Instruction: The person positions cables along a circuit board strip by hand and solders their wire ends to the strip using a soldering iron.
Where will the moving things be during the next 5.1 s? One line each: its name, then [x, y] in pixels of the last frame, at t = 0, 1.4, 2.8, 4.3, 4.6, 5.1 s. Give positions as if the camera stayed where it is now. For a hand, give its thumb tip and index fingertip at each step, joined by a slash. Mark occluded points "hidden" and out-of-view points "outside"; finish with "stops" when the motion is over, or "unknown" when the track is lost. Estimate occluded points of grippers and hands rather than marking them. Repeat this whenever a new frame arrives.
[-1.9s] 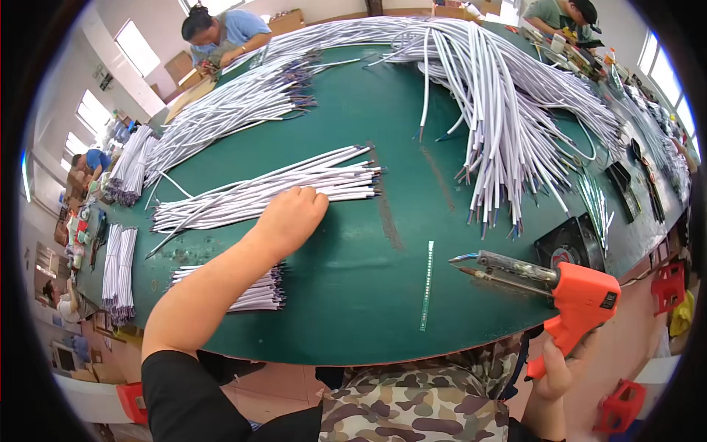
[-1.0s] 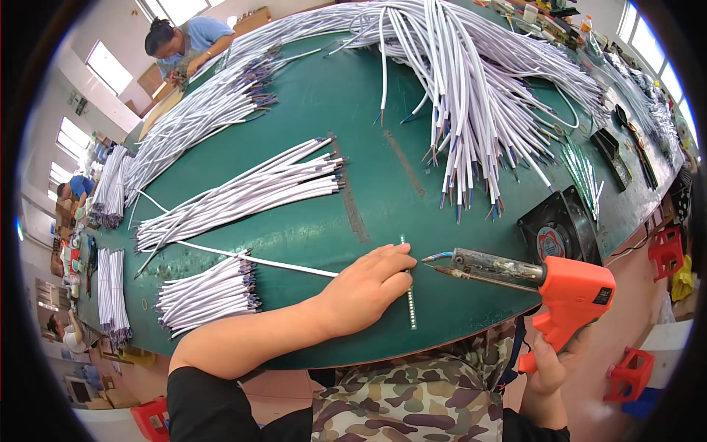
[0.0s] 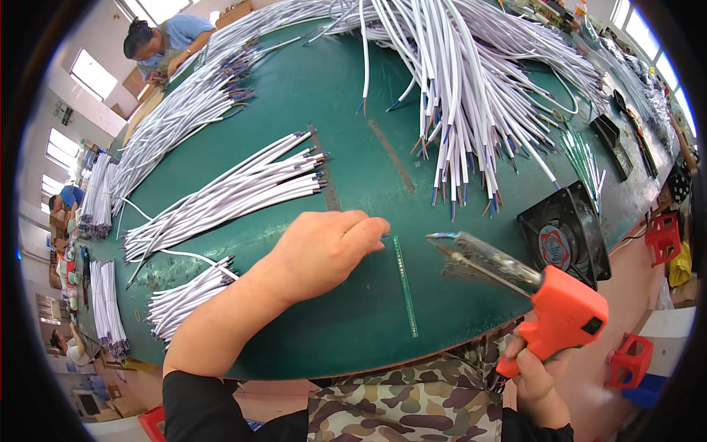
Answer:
orange soldering gun: [547, 294] [479, 310] [488, 307] [508, 309] [500, 312] [491, 314]
white cable: [230, 274] [246, 276] [244, 278] [279, 264] stops
left hand: [372, 245]/[380, 232] [367, 260]/[390, 248] [369, 263]/[391, 250] [376, 259]/[400, 238] [383, 264]/[404, 250] [384, 273]/[404, 258]
right hand: [521, 352]/[529, 315] [471, 358]/[482, 324] [484, 350]/[480, 330] [498, 352]/[498, 328] [488, 357]/[491, 346] [484, 355]/[486, 344]

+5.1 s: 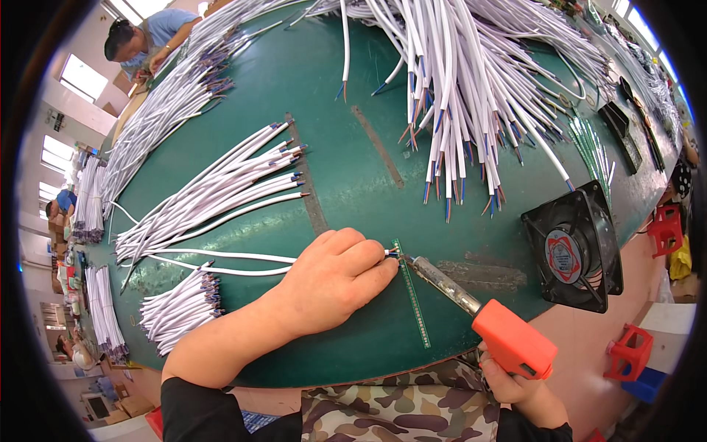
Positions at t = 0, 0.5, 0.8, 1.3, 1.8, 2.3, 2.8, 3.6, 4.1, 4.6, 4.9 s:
orange soldering gun: [489, 320] [483, 326] [480, 329] [489, 326] [512, 319] [521, 321] [509, 326] [489, 326] [483, 329] [483, 332] [491, 331]
white cable: [221, 221] [221, 221] [221, 221] [221, 221] [206, 229] [217, 253] [260, 255] [267, 250] stops
left hand: [370, 279]/[393, 263] [368, 279]/[392, 263] [366, 280]/[393, 263] [364, 280]/[391, 262] [303, 220]/[315, 202] [325, 238]/[366, 219] [372, 280]/[405, 260] [374, 285]/[396, 271] [370, 284]/[395, 269] stops
right hand: [480, 364]/[483, 353] [474, 369]/[494, 336] [474, 365]/[490, 338] [479, 370]/[486, 346] [500, 360]/[500, 337] [503, 369]/[506, 343] [494, 370]/[497, 359] [479, 371]/[487, 345] [478, 369]/[494, 338] [477, 369]/[490, 342] [479, 374]/[492, 349]

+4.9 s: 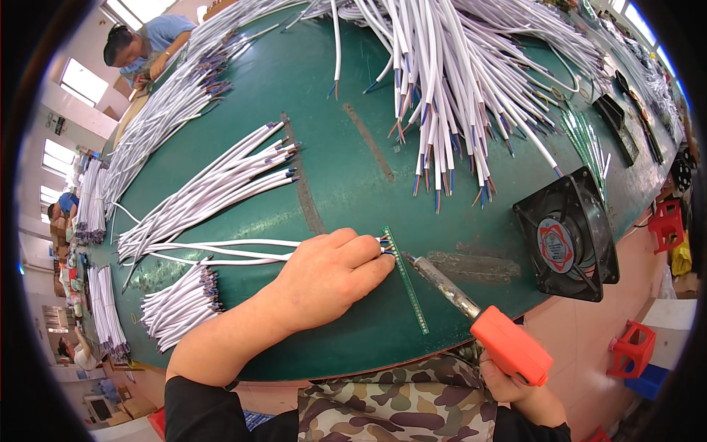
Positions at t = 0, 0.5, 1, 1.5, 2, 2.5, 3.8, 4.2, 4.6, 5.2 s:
orange soldering gun: [487, 325] [506, 316] [510, 315] [508, 320] [493, 330] [488, 334] [485, 336] [496, 335] [490, 338] [486, 341]
white cable: hidden hidden [181, 231] [258, 282] [268, 274] [272, 276] hidden [273, 276] stops
left hand: [362, 274]/[388, 260] [321, 235]/[329, 216] [291, 203]/[303, 189] [382, 284]/[399, 267] [381, 290]/[398, 275] [376, 290]/[396, 273] unknown
right hand: [476, 369]/[488, 343] [496, 355]/[497, 333] [497, 356]/[499, 335] [491, 365]/[494, 354] [482, 372]/[486, 354] [478, 374]/[488, 346] [479, 369]/[490, 344] [482, 373]/[490, 351] [481, 374]/[488, 353] [479, 371]/[491, 346]

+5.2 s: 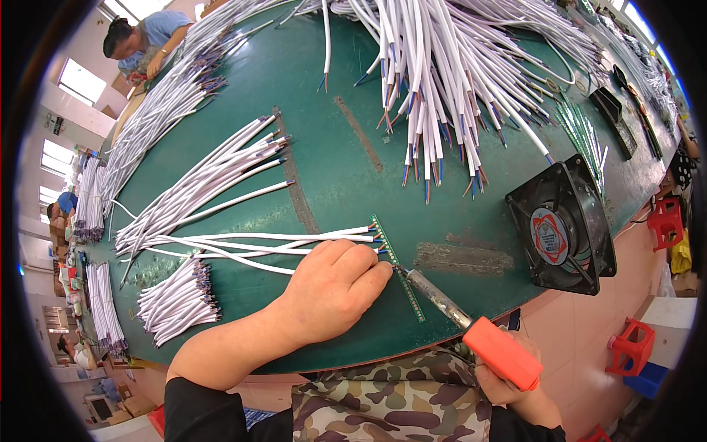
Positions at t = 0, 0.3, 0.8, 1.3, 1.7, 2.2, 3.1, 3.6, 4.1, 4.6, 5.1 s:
orange soldering gun: [479, 335] [493, 336] [483, 333] [493, 336] [493, 332] [507, 325] [503, 326] [500, 324] [490, 321] [480, 321] [476, 327]
white cable: [212, 210] [212, 210] [212, 210] [212, 210] [212, 210] [200, 215] [244, 251] [250, 249] [260, 250] stops
right hand: [472, 366]/[484, 340] [477, 371]/[486, 349] [475, 368]/[488, 340] [479, 369]/[500, 337] [480, 368]/[491, 341] [495, 362]/[496, 340] [485, 370]/[495, 343] [484, 370]/[496, 341] [478, 365]/[486, 339] [471, 360]/[485, 329] [476, 355]/[479, 344]

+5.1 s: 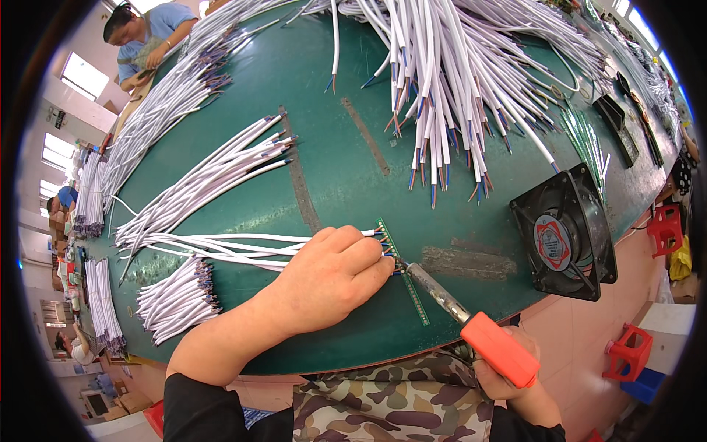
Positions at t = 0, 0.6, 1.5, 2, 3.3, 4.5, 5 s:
orange soldering gun: [477, 330] [488, 331] [510, 326] [510, 327] [492, 340] [484, 346] [494, 344]
white cable: hidden hidden [190, 219] [247, 255] [271, 269] hidden [273, 269]
left hand: [370, 279]/[388, 262] [368, 280]/[385, 262] [279, 189]/[285, 179] [355, 276]/[401, 256] [377, 296]/[400, 281] unknown
right hand: [476, 359]/[479, 348] [483, 361]/[486, 349] [493, 368]/[497, 350] [491, 374]/[497, 353] [484, 372]/[493, 355] [482, 370]/[496, 351] [489, 369]/[493, 366]

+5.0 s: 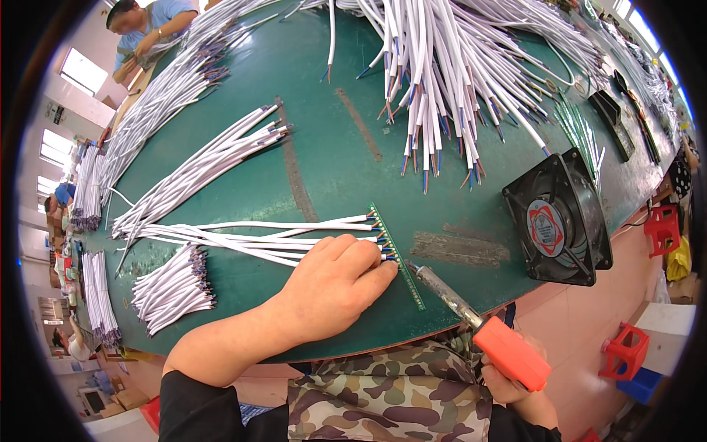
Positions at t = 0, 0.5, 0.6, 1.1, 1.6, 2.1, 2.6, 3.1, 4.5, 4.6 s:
orange soldering gun: [489, 335] [484, 334] [484, 335] [496, 341] [502, 331] [506, 322] [518, 324] [511, 335] [489, 336] [489, 336]
white cable: hidden hidden hidden hidden hidden [170, 183] [206, 232] [251, 257] [272, 258] [273, 258]
right hand: [485, 360]/[488, 357] [482, 361]/[485, 356] [484, 362]/[485, 356] [488, 364]/[490, 360] [493, 362]/[490, 356] [500, 354]/[498, 335] [506, 359]/[505, 342] [492, 372]/[503, 347] [475, 373]/[487, 349] [475, 372]/[486, 348]

